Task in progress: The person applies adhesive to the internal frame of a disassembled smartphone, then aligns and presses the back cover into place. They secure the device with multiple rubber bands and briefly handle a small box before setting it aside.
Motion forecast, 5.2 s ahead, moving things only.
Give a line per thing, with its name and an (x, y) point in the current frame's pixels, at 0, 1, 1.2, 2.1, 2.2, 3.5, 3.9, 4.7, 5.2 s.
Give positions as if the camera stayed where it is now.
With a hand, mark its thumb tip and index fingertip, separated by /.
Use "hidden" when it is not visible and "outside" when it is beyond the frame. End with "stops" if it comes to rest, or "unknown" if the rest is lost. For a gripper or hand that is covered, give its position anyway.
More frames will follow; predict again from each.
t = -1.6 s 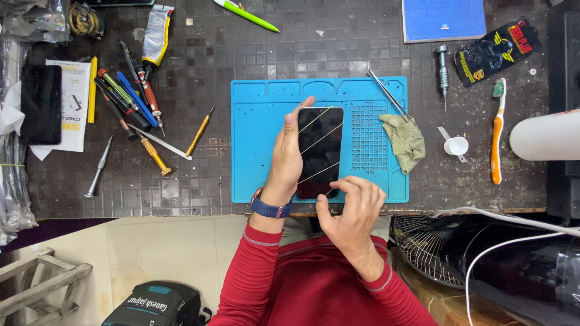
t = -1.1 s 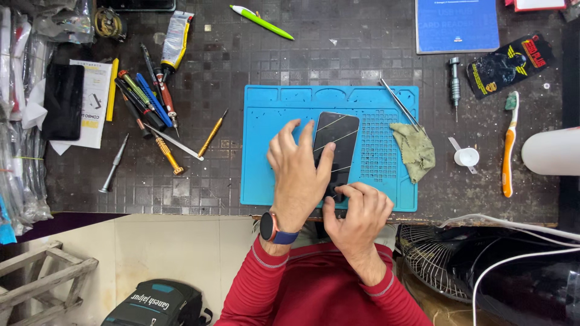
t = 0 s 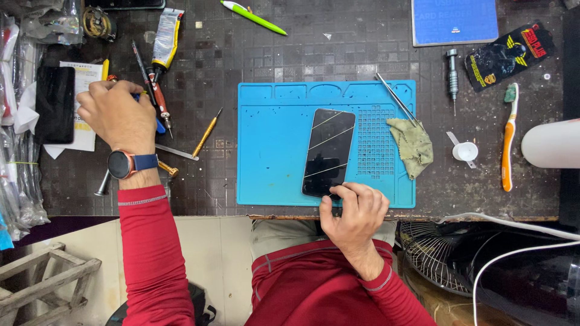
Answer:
gold smartphone with black screen: (328, 153) (327, 155) (327, 155) (327, 155) (327, 155) (331, 161) (326, 167) (301, 146) (320, 169)
yellow rubber band: hidden (336, 164) (335, 166) (316, 175) (317, 180) (333, 150) (330, 160) (335, 161) (330, 174)
left hand: (141, 100)/(138, 93) (333, 167)/(331, 161) (331, 171)/(330, 166) (294, 154)/(299, 154) (296, 155)/(302, 155) (312, 105)/(307, 122) (318, 120)/(319, 136) (274, 105)/(296, 108) (302, 121)/(321, 136)
right hand: (327, 193)/(336, 189) (341, 164)/(344, 160) (340, 166)/(342, 166) (340, 187)/(330, 179) (335, 197)/(332, 195) (324, 189)/(357, 163) (323, 194)/(346, 171) (423, 212)/(413, 217) (322, 221)/(349, 211)

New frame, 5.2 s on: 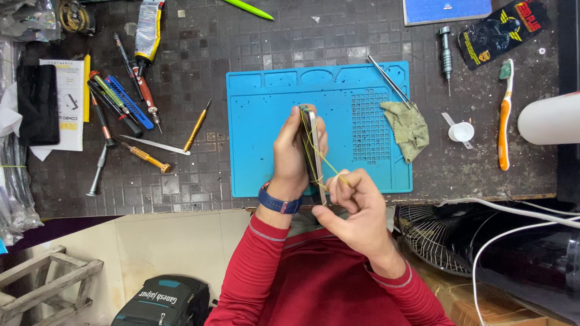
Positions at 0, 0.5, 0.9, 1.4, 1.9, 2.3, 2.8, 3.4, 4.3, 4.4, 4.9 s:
gold smartphone with black screen: (313, 156) (339, 150) (297, 143) (318, 151) (330, 141) (292, 142) (291, 145) (295, 148) (298, 149) (302, 149) (319, 145)
yellow rubber band: (324, 161) (337, 154) (352, 166) (339, 166) (340, 150) (326, 176) (312, 172) (298, 155) (300, 155) (304, 155) (321, 150)
left hand: (292, 107)/(312, 122) (360, 153)/(334, 105) (287, 119)/(302, 90) (287, 109)/(332, 110) (351, 144)/(321, 108) (286, 122)/(310, 88) (257, 123)/(324, 87) (265, 135)/(326, 90) (278, 145)/(335, 96) (282, 141)/(341, 92) (299, 123)/(329, 91)
right hand: (317, 209)/(344, 198) (320, 192)/(343, 194) (429, 202)/(411, 181) (339, 195)/(363, 177) (325, 191)/(345, 190) (391, 202)/(388, 205) (365, 184)/(361, 198) (344, 185)/(348, 169) (338, 171)/(338, 170) (345, 169)/(342, 172) (369, 166)/(371, 154)

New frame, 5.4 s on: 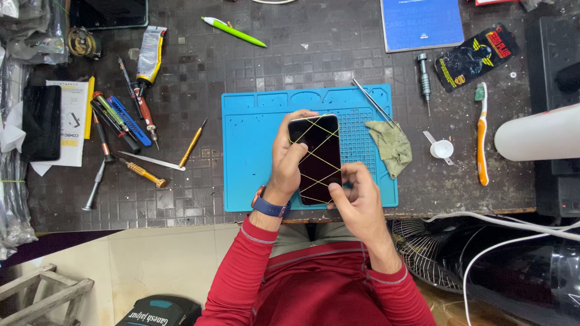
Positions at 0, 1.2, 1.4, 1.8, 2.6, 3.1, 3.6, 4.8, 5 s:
gold smartphone with black screen: (317, 159) (327, 159) (320, 155) (330, 157) (326, 164) (326, 160) (325, 160) (295, 147) (297, 145)
yellow rubber band: (318, 162) (327, 162) (320, 158) (331, 160) (326, 166) (326, 162) (325, 162) (296, 149) (298, 147)
left hand: (302, 147)/(312, 115) (301, 133)/(342, 124) (296, 126)/(339, 131) (308, 133)/(342, 129) (320, 150)/(342, 138) (319, 145)/(341, 132) (312, 138)/(344, 134) (289, 147)/(309, 122) (292, 146)/(313, 122)
right hand: (333, 186)/(338, 171) (343, 178)/(349, 155) (334, 196)/(348, 150) (333, 193)/(343, 163) (319, 196)/(338, 171) (319, 193)/(339, 167) (321, 195)/(338, 169) (260, 46)/(261, 36) (255, 43)/(261, 27)

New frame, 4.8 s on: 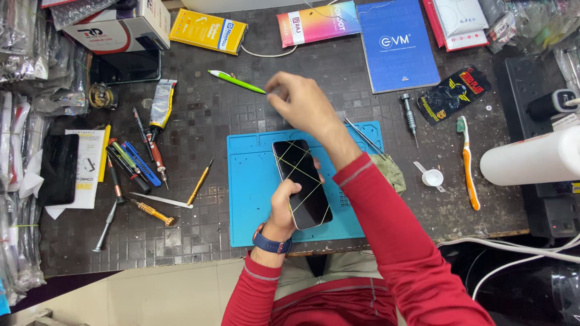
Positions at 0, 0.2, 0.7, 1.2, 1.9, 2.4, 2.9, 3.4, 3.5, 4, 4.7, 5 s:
gold smartphone with black screen: (302, 184) (303, 182) (305, 184) (304, 182) (304, 182) (302, 181) (296, 179) (290, 179) (291, 179) (299, 174) (316, 162) (326, 161)
yellow rubber band: (303, 186) (304, 184) (306, 186) (305, 184) (304, 184) (300, 174) (293, 174) (288, 174) (289, 175) (301, 168) (316, 158) (327, 159)
green and white pen: (239, 82) (241, 81) (307, 72) (385, 63) (390, 51) (407, 69) (407, 69) (407, 69) (407, 69) (407, 69) hidden hidden
left hand: (297, 184)/(314, 160) (299, 182)/(317, 160) (299, 183)/(319, 164) (300, 181)/(319, 163) (298, 182)/(317, 163) (302, 182)/(314, 161) (302, 183)/(295, 148) (299, 181)/(293, 150) (300, 182)/(293, 151) (282, 170)/(288, 160) (299, 163)/(307, 148) (304, 163)/(316, 152)
right hand: (268, 97)/(269, 88) (262, 93)/(268, 81) (344, 73)/(342, 82) (388, 89)/(416, 70) (378, 78)/(394, 69) (311, 209)/(318, 189) (305, 213)/(307, 196) (300, 203)/(307, 191) (301, 202)/(306, 188) (313, 187)/(315, 174) (328, 169)/(337, 156) (333, 166)/(345, 157)

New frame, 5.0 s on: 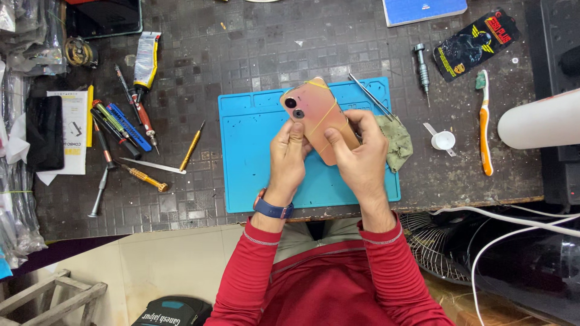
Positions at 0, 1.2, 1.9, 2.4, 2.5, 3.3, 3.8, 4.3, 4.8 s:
gold smartphone with black screen: (321, 122) (366, 117) (381, 111) (385, 116) (385, 117) (384, 118) (382, 120) (376, 124) (372, 125)
yellow rubber band: (322, 120) hidden (384, 110) (387, 115) (387, 115) (387, 117) (384, 118) (378, 121) (374, 122)
left hand: (296, 124)/(311, 112) (358, 172)/(337, 158) (332, 139)/(312, 153) (347, 155)/(340, 149) (350, 157)/(344, 147) (335, 145)/(326, 123) (347, 162)/(340, 128) (341, 170)/(336, 144) (346, 180)/(330, 153)
right hand: (328, 127)/(341, 116) (379, 115)/(352, 106) (389, 106)/(404, 86) (391, 115)/(423, 105) (391, 113)/(421, 102) (401, 111)/(401, 97) (399, 114)/(392, 101) (393, 114)/(386, 99) (387, 116)/(387, 100)

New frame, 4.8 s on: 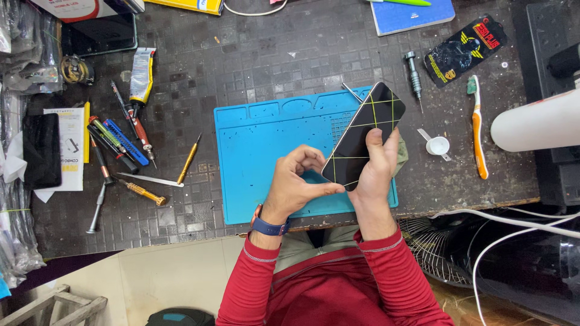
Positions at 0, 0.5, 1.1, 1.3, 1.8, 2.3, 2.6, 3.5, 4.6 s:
gold smartphone with black screen: (363, 136) (350, 141) (264, 149) (271, 152) (294, 152) (294, 127) (313, 131) (279, 134) (287, 133)
yellow rubber band: (365, 133) (350, 141) (266, 150) (272, 153) (283, 139) (294, 127) (313, 129) (279, 132) (286, 131)
left hand: (340, 191)/(324, 164) (325, 161)/(326, 144) (258, 146)/(288, 152) (256, 145)/(307, 151) (284, 150)/(306, 139) (299, 149)/(291, 124) (300, 155)/(305, 132) (296, 153)/(274, 122) (288, 156)/(283, 121)
right hand: (378, 127)/(378, 111) (375, 138)/(368, 114) (352, 138)/(341, 142) (349, 139)/(339, 143) (351, 141)/(338, 144) (331, 146)/(328, 139) (328, 148)/(325, 136) (331, 146)/(320, 137) (325, 155)/(319, 140)

